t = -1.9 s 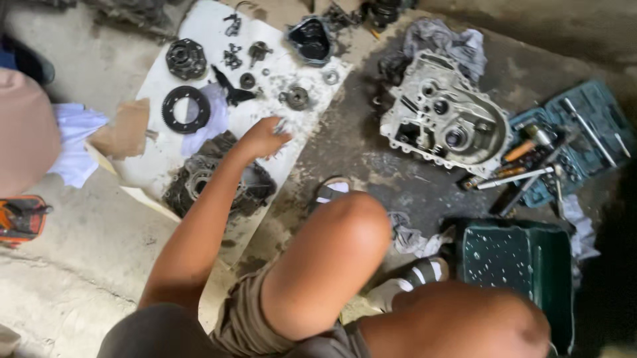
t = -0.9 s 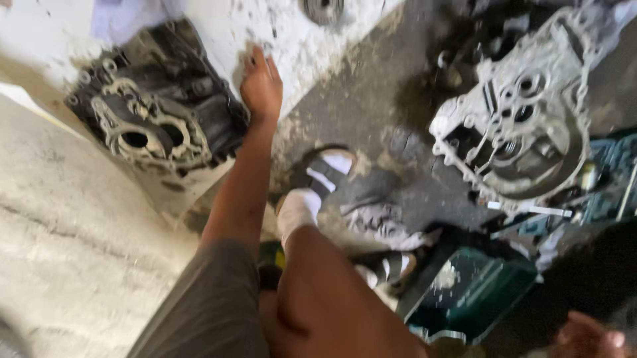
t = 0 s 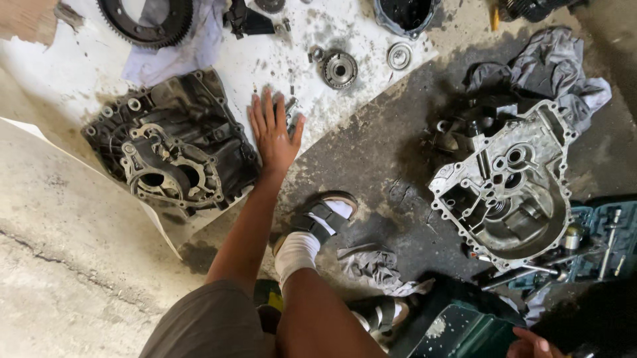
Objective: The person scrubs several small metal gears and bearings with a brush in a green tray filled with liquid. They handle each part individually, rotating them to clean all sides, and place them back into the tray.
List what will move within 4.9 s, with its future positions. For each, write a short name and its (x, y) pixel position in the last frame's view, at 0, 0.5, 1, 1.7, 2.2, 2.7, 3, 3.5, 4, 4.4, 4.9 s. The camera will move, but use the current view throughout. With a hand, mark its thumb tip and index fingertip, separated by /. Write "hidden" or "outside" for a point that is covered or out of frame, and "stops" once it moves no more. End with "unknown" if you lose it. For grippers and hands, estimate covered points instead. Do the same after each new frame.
yellow-handled brush: (585, 354) (561, 351) (552, 343) (533, 343) (524, 340) (520, 346) (516, 352) (512, 354) (509, 351) (502, 353) outside
steel synchronizer sleeve ring: (339, 70) (339, 70) (339, 70) (339, 70) (339, 70) (339, 70) (339, 70) (339, 70) (338, 66) (337, 64) (371, 82)
bunch of metal bolts: (292, 114) (291, 106) (283, 109) (273, 113) stops
left hand: (298, 116)/(279, 96) (290, 121)/(280, 96) (315, 104)/(299, 75) (338, 88)/(331, 46) (340, 88)/(330, 47) (383, 54)/(373, 46) (380, 50)/(373, 51) (374, 48)/(364, 46) (330, 92)/(333, 49) (323, 93)/(328, 45) (349, 66)/(362, 78)
right hand: (543, 324)/(513, 318) (528, 316)/(507, 318) (525, 312)/(501, 309) (505, 312)/(495, 317) (496, 313)/(485, 314) (495, 316)/(482, 314) (493, 322)/(477, 317) (485, 323)/(476, 322) (478, 321)/(466, 316) (478, 321)/(468, 316) (498, 335)/(484, 331)

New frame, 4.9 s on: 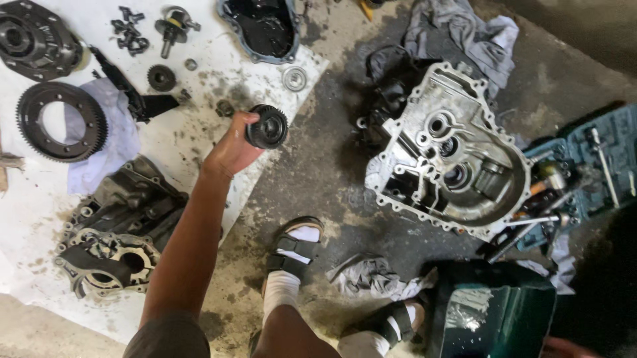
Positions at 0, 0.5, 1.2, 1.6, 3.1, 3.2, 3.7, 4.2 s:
yellow-handled brush: outside outside outside outside outside outside outside (464, 327)
helical metal gear: (267, 127) (482, 227) outside outside outside outside outside (477, 313)
steel synchronizer sleeve ring: (264, 126) (567, 265) outside outside outside outside outside outside
left hand: (257, 112)/(281, 115) (496, 198)/(496, 218) (545, 345)/(534, 351) outside outside outside (568, 349)/outside (518, 301)/(508, 319)
right hand: (542, 322)/(528, 319) outside outside/(476, 356) outside outside outside outside (482, 317)/(461, 310)

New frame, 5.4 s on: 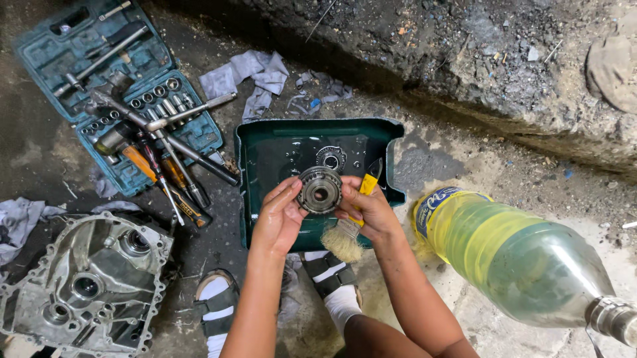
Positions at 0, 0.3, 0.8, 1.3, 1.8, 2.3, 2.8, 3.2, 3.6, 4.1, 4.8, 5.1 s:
yellow-handled brush: (356, 211) (358, 206) (360, 210) (350, 217) (356, 221) (369, 226) (391, 219) (402, 223) (389, 222) (382, 227) (364, 234) (359, 234)
steel synchronizer sleeve ring: (320, 190) (320, 185) (326, 193) (318, 197) (318, 198) (324, 200) (315, 200) (310, 204) (311, 197) (313, 201) (321, 205) (320, 205)
splined metal hub gear: (320, 193) (323, 187) (331, 197) (320, 199) (326, 200) (334, 203) (359, 202) (367, 209) (355, 205) (342, 208) (330, 210) (328, 208)
left hand: (294, 185)/(300, 179) (299, 184)/(305, 175) (300, 181)/(309, 183) (295, 179)/(328, 163) (303, 183)/(332, 167) (311, 183)/(335, 171) (292, 180)/(327, 173) (284, 184)/(322, 174) (285, 182)/(319, 168) (292, 180)/(326, 171) (306, 182)/(335, 175) (305, 183)/(334, 177)
right hand: (347, 188)/(334, 184) (325, 211)/(335, 166) (317, 222)/(338, 168) (313, 223)/(330, 175) (321, 220)/(340, 182) (328, 219)/(350, 182) (362, 219)/(368, 184) (378, 230)/(376, 187) (357, 226)/(366, 187) (339, 228)/(357, 187) (325, 231)/(341, 187) (326, 234)/(340, 186)

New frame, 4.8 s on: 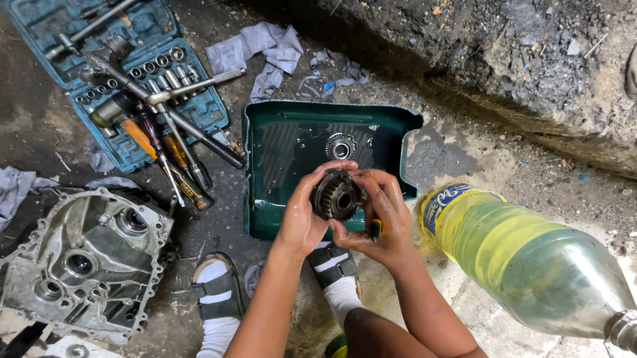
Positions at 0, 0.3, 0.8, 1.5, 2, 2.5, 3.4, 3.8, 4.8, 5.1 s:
yellow-handled brush: (375, 228) (370, 227) (367, 226) (360, 227) (347, 218) (336, 193) (332, 197) (326, 190) (343, 184) (355, 187)
steel synchronizer sleeve ring: (330, 194) (329, 194) (327, 197) (322, 195) (309, 195) (286, 199) (309, 185) (303, 181) (284, 169) (294, 162)
splined metal hub gear: (340, 200) (339, 198) (336, 201) (333, 203) (319, 199) (319, 186) hidden hidden (320, 195) (320, 195)
left hand: (316, 169)/(347, 164) (315, 170)/(346, 166) (314, 171)/(344, 171) (310, 172)/(338, 168) (297, 172)/(322, 173) (271, 182)/(289, 181) (302, 166)/(309, 168) (296, 161)/(303, 164) (295, 159)/(281, 156) (303, 156)/(289, 153)
right hand: (333, 222)/(355, 177) (334, 225)/(355, 176) (334, 231)/(346, 180) (327, 230)/(343, 181) (312, 227)/(327, 182) (320, 196)/(332, 175) (323, 205)/(321, 188) (312, 197)/(315, 185) (340, 187)/(339, 176) (349, 190)/(349, 178)

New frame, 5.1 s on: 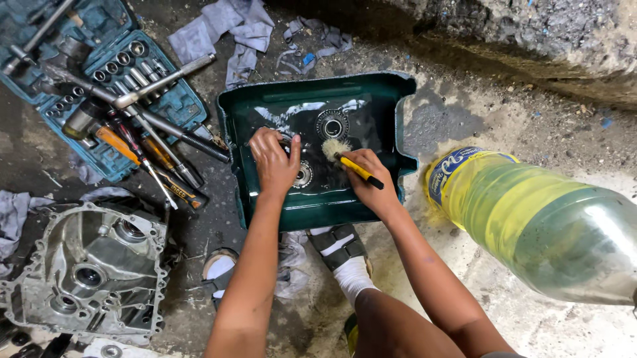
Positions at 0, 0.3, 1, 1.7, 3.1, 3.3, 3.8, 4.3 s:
yellow-handled brush: (351, 164) (350, 165) (358, 163) (336, 157) (301, 148) (302, 146) (311, 149) (355, 148)
steel synchronizer sleeve ring: (286, 146) (284, 150) (284, 150) (299, 153) (299, 152) (297, 151) (302, 150) (305, 147)
left hand: (295, 138)/(279, 137) (272, 151)/(269, 141) (269, 130)/(249, 118) (315, 168)/(292, 136) (310, 164)/(289, 138) (310, 164)/(288, 139) (312, 165)/(289, 135) (308, 154)/(286, 126)
right hand: (346, 168)/(344, 155) (345, 168)/(343, 156) (351, 167)/(351, 156) (329, 164)/(334, 152) (312, 157)/(307, 147) (307, 161)/(304, 151) (312, 161)/(311, 152) (361, 161)/(365, 147)

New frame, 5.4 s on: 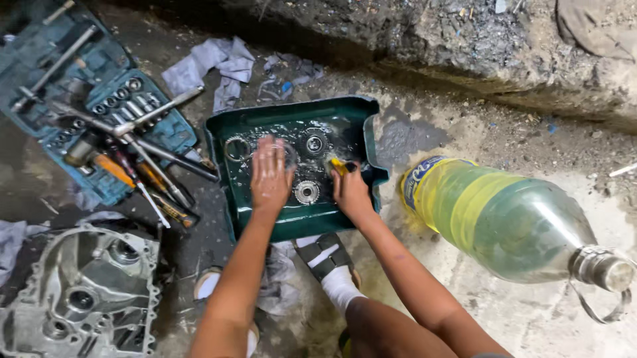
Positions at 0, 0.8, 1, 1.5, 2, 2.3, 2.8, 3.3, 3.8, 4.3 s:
yellow-handled brush: (338, 165) (335, 179) (336, 168) (308, 194) (328, 164) (337, 166) (337, 162) (317, 190) (354, 166) (351, 175)
steel synchronizer sleeve ring: (284, 156) (271, 175) (277, 171) (287, 160) (280, 157) (272, 164) (279, 162) (293, 170) (283, 163) (299, 179)
left hand: (296, 169)/(281, 139) (251, 158)/(277, 157) (261, 153)/(281, 153) (278, 148)/(291, 151) (264, 146)/(283, 146) (250, 154)/(275, 143) (260, 152)/(278, 147) (284, 151)/(300, 161) (257, 149)/(286, 168) (268, 160)/(311, 187)
right hand: (331, 172)/(335, 161) (340, 181)/(336, 164) (323, 173)/(328, 165) (312, 187)/(296, 170) (313, 175)/(316, 176) (339, 177)/(337, 156) (317, 172)/(314, 159) (317, 188)/(297, 172) (336, 175)/(338, 164) (331, 182)/(327, 159)

